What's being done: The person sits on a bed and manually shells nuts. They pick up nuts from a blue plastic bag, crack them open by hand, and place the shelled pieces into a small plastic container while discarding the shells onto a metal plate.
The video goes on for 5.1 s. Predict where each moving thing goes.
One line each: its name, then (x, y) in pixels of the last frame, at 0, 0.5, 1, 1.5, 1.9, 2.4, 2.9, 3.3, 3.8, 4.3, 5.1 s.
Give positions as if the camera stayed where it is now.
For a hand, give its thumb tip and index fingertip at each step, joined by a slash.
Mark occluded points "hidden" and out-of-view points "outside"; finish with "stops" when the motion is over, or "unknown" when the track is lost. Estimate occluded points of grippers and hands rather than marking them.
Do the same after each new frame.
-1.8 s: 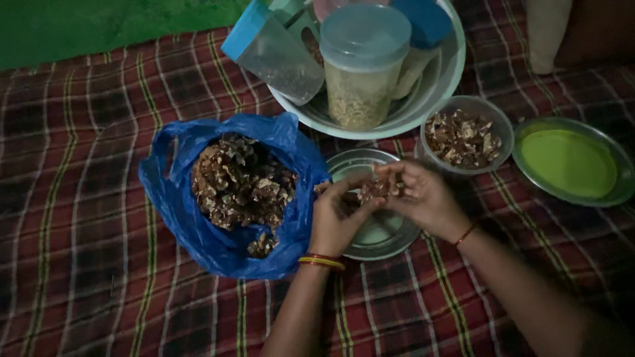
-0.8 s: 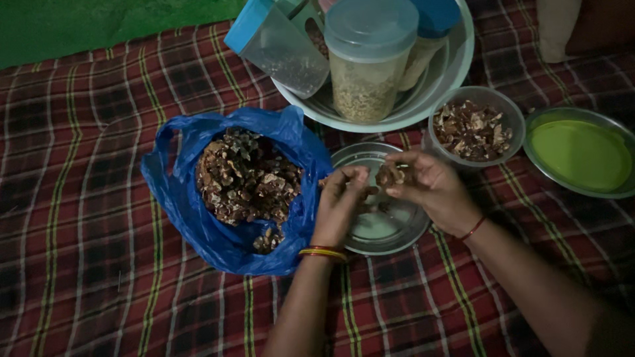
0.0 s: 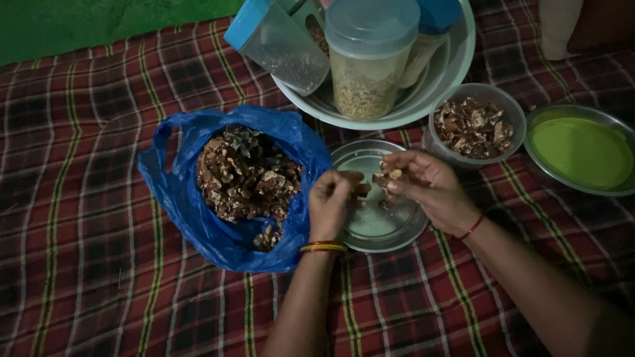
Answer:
clump of brown nut pieces: (384, 178) (379, 183) (382, 188) (364, 184) (305, 177) (371, 181) (378, 186) (377, 184) (377, 183) (378, 183) (380, 188)
left hand: (348, 179)/(347, 183) (377, 186)/(373, 176) (365, 182)/(370, 186) (337, 171)/(349, 174) (267, 158)/(292, 159) (365, 185)/(363, 169) (379, 189)/(373, 183) (376, 190)/(374, 174) (374, 187)/(373, 175) (374, 187)/(374, 180) (367, 183)/(364, 176)
right hand: (393, 183)/(387, 162) (393, 180)/(384, 167) (399, 167)/(384, 166) (394, 174)/(384, 162) (372, 205)/(356, 184) (382, 191)/(380, 164) (386, 189)/(383, 174) (385, 189)/(380, 175) (385, 188)/(383, 177) (384, 191)/(384, 181) (394, 178)/(385, 182)

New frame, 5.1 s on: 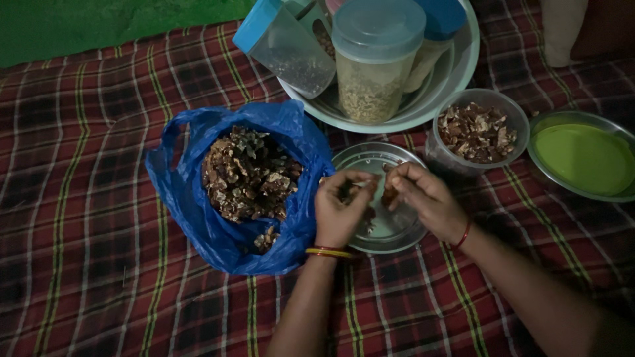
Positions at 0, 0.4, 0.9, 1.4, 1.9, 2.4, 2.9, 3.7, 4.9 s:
clump of brown nut pieces: (385, 190) (348, 181) hidden hidden hidden hidden hidden hidden hidden
small brown nut piece: hidden hidden hidden hidden (377, 186) (378, 192) (385, 192) (380, 188) (345, 165)
left hand: (371, 185)/(369, 178) (363, 174)/(357, 162) (283, 173)/(264, 148) (334, 186)/(321, 174) (367, 184)/(362, 168) (385, 197)/(367, 166) (391, 205)/(389, 170) (383, 204)/(373, 153) (323, 171)/(318, 161)
right hand: (399, 180)/(390, 184) (398, 180)/(391, 178) (393, 184)/(389, 175) (375, 205)/(366, 188) (388, 191)/(382, 172) (389, 195)/(385, 184) (417, 166)/(411, 161) (383, 195)/(380, 178) (409, 177)/(406, 177)

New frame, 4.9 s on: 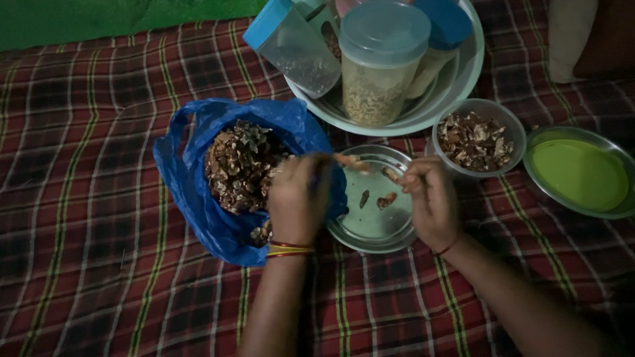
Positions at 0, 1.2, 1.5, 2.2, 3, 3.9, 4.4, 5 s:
small brown nut piece: (348, 162) hidden hidden hidden hidden hidden hidden (416, 158)
left hand: (327, 166)/(323, 156) (359, 194)/(364, 184) (349, 176)/(355, 171) (351, 175)/(356, 180) (384, 217)/(376, 195) (375, 185)/(371, 185) (396, 188)/(392, 185) (423, 167)/(420, 149)
right hand: (411, 176)/(408, 177) (407, 187)/(394, 173) (388, 199)/(386, 193) (420, 170)/(414, 187) (398, 193)/(391, 185) (391, 189)/(392, 169) (528, 117)/(525, 97) (519, 110)/(521, 110)

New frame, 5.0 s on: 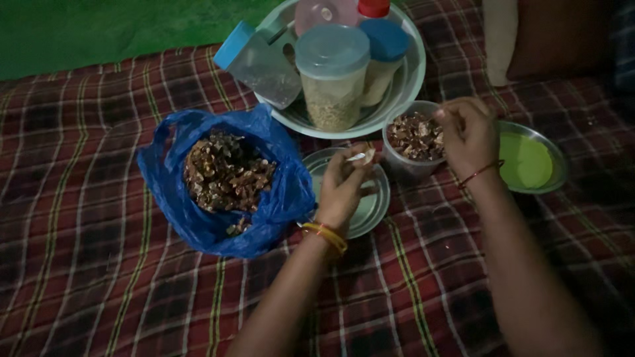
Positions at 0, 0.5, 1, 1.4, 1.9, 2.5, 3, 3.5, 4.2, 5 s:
small brown nut piece: (361, 157) (408, 111) (426, 116) (419, 121) (413, 118) (423, 126) (424, 125) (420, 122) (360, 105) (408, 111)
left hand: (367, 164)/(365, 149) (406, 119)/(408, 101) (426, 123)/(423, 109) (413, 120)/(416, 109) (411, 119)/(411, 100) (417, 120)/(424, 112) (418, 121)/(418, 111) (412, 118)/(415, 113) (345, 105)/(358, 101) (398, 121)/(395, 100)
right hand: (441, 113)/(444, 113) (440, 158)/(441, 145) (437, 115)/(439, 108) (429, 121)/(433, 105) (419, 126)/(425, 119) (435, 120)/(428, 126) (467, 99)/(456, 103) (431, 111)/(430, 109) (423, 158)/(419, 147) (418, 133)/(425, 114)

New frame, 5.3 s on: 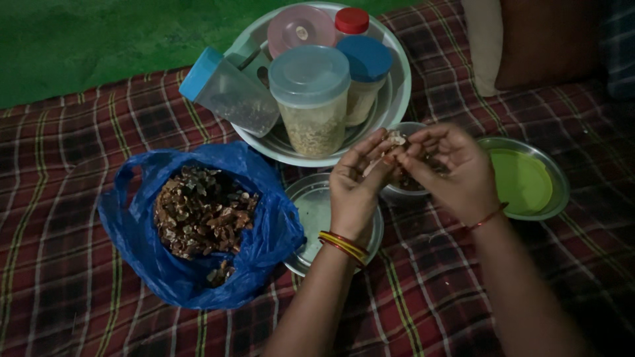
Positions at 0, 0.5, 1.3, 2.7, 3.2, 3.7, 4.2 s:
small brown nut piece: (396, 142) (357, 143) hidden (408, 158) (408, 162) hidden hidden
left hand: (388, 158)/(382, 130) (350, 147)/(351, 135) (369, 149)/(370, 123) (401, 164)/(397, 151) (404, 164)/(406, 153) (407, 180)/(407, 166) (401, 178)/(398, 161)
right hand: (407, 161)/(414, 139) (439, 146)/(445, 135) (423, 141)/(425, 132) (422, 148)/(423, 128) (450, 132)/(453, 115) (439, 145)/(438, 137) (421, 160)/(438, 155)

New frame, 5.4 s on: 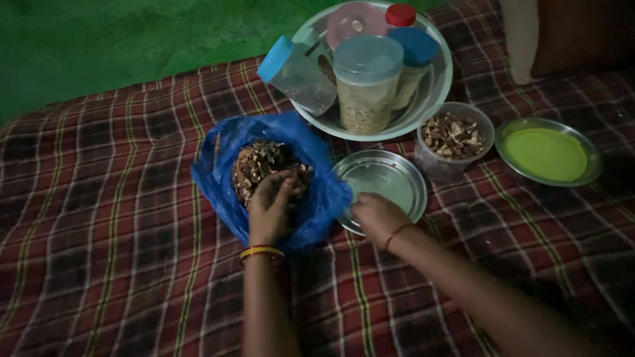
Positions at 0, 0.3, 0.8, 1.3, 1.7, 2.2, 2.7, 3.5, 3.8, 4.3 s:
blue plastic bag: (270, 180) (267, 181) (267, 181) (267, 181) (257, 172) stops
left hand: (288, 183)/(291, 175) (276, 172)/(272, 163) (189, 183)/(185, 179) (359, 200)/(360, 185) (304, 175)/(304, 163) (348, 183)/(345, 169) (426, 243)/(430, 233) (301, 180)/(297, 169) (307, 173)/(290, 150) (359, 190)/(334, 145)
right hand: (364, 224)/(359, 219) (381, 188)/(378, 184) (366, 148)/(374, 139) (383, 200)/(389, 199) (391, 169)/(393, 163) (409, 157)/(421, 153) (416, 164)/(416, 156) (371, 224)/(377, 206) (381, 258)/(385, 257) (371, 186)/(377, 140)

